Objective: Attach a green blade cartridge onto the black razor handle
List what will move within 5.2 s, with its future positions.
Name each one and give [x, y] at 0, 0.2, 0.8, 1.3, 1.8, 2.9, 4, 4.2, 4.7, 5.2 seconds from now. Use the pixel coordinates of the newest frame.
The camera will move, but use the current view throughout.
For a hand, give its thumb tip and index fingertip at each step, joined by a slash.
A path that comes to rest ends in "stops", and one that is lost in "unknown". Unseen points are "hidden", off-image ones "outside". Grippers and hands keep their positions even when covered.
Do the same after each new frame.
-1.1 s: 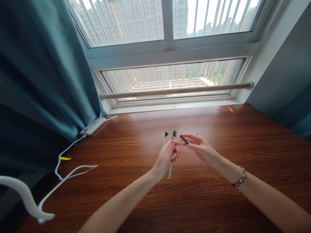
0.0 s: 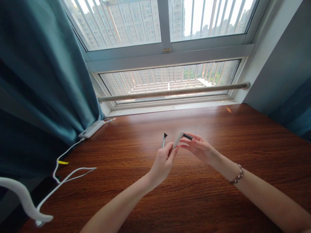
white toothbrush: [172, 151] [174, 153] [174, 152] [174, 152] [176, 154] [175, 154] [175, 155] [175, 155] [182, 161] [177, 157]
left hand: [179, 149]/[179, 153] [181, 150]/[182, 153] [182, 150]/[182, 153] [182, 151]/[182, 154] [183, 153]/[182, 157] [182, 152]/[180, 156] [181, 153]/[179, 159] [181, 152]/[180, 158] [187, 161]/[184, 167] [184, 154]/[182, 160]

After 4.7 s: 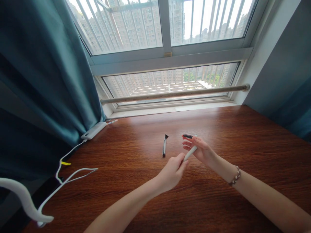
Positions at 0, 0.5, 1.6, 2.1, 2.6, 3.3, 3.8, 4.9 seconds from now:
white toothbrush: [183, 162] [178, 157] [173, 154] [176, 156] [176, 155] [172, 158] [172, 158] [173, 151]
green and black blade cartridge: [188, 136] [187, 139] [188, 137] [189, 139] [189, 139] [181, 150] [181, 150] [188, 142]
left hand: [188, 162]/[185, 167] [185, 155]/[183, 161] [180, 151]/[178, 157] [183, 154]/[181, 159] [182, 153]/[180, 158] [179, 148]/[181, 152] [179, 148]/[179, 153] [179, 148]/[184, 151]
right hand: [192, 138]/[187, 136] [191, 142]/[186, 138] [193, 140]/[187, 137] [192, 142]/[187, 138] [193, 141]/[187, 137] [182, 159]/[178, 145] [184, 159]/[179, 145] [190, 149]/[186, 136]

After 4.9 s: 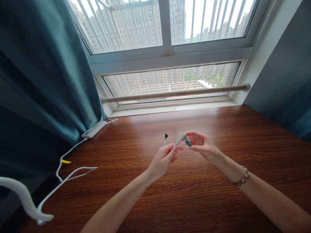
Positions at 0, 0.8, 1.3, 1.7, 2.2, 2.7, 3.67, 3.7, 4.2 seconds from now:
green and black blade cartridge: [188, 141] [187, 139] [187, 139] [188, 136] [189, 134] [187, 140] [179, 147] stops
right hand: [189, 148]/[186, 135] [188, 145]/[185, 134] [187, 144]/[185, 135] [188, 141]/[187, 132] [189, 140]/[187, 131] [187, 145]/[184, 134] [183, 155]/[180, 137] [183, 156]/[180, 138] [181, 155]/[176, 143]

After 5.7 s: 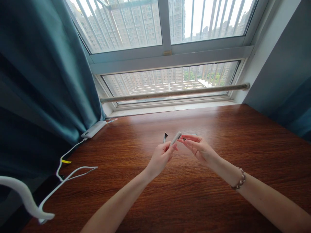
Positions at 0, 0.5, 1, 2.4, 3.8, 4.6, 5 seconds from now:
white toothbrush: [169, 150] [169, 150] [168, 148] [170, 150] [170, 149] [171, 147] [172, 157]
green and black blade cartridge: [183, 139] [183, 142] [183, 140] [183, 143] [183, 139] [188, 134] [199, 135]
right hand: [186, 141]/[183, 136] [187, 149]/[185, 127] [188, 146]/[184, 128] [184, 147]/[181, 141] [189, 137]/[183, 138] [195, 132]/[189, 130] [200, 133]/[196, 135]

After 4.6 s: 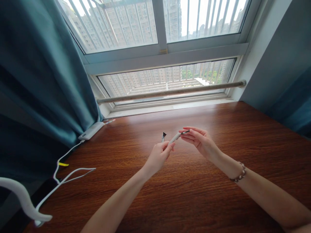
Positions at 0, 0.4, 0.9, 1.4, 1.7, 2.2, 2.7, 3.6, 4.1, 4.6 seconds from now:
white toothbrush: [168, 146] [170, 156] [176, 165] stops
green and black blade cartridge: [185, 132] [197, 133] [192, 140] [192, 138] [201, 128] [202, 128] [199, 135] [193, 138] [194, 141] [202, 130]
clear plastic case of green cartridges: [192, 135] [192, 135] [192, 135] [192, 135] [192, 135] [192, 135] [193, 135] [187, 137] [190, 138] [195, 144]
left hand: [174, 144]/[174, 153] [178, 147]/[176, 151] [178, 152]/[178, 157] [178, 150]/[174, 155] [178, 150]/[173, 154] [194, 141]/[191, 132] [199, 143]/[190, 135] [192, 146]/[182, 135] [194, 147]/[184, 135] [194, 148]/[191, 135]
right hand: [192, 131]/[186, 128] [197, 132]/[194, 133] [192, 145]/[191, 140] [193, 143]/[190, 136] [201, 134]/[199, 125] [202, 132]/[201, 125] [196, 139]/[198, 135] [200, 138]/[198, 137] [201, 139]/[200, 138] [209, 130]/[208, 129]

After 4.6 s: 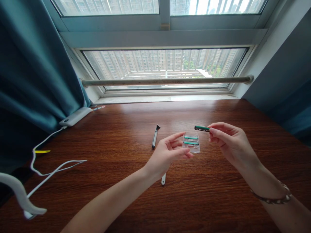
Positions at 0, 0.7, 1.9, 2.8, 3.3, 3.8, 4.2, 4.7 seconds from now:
green and black blade cartridge: [202, 129] [200, 133] [195, 147] [189, 152] [189, 146] [186, 142] stops
clear plastic case of green cartridges: [191, 144] [189, 142] [191, 153] [195, 158] [191, 154] [184, 150] stops
left hand: [191, 150]/[187, 133] [190, 149]/[185, 129] [187, 144]/[189, 147] [192, 161]/[196, 148] [186, 146]/[188, 145] [183, 141]/[185, 139] stops
right hand: [211, 130]/[209, 128] [210, 135]/[209, 132] [201, 144]/[199, 143] [193, 148]/[191, 149] [193, 147]/[193, 144] [191, 145]/[189, 142] [192, 143]/[191, 142] [193, 143]/[191, 143]

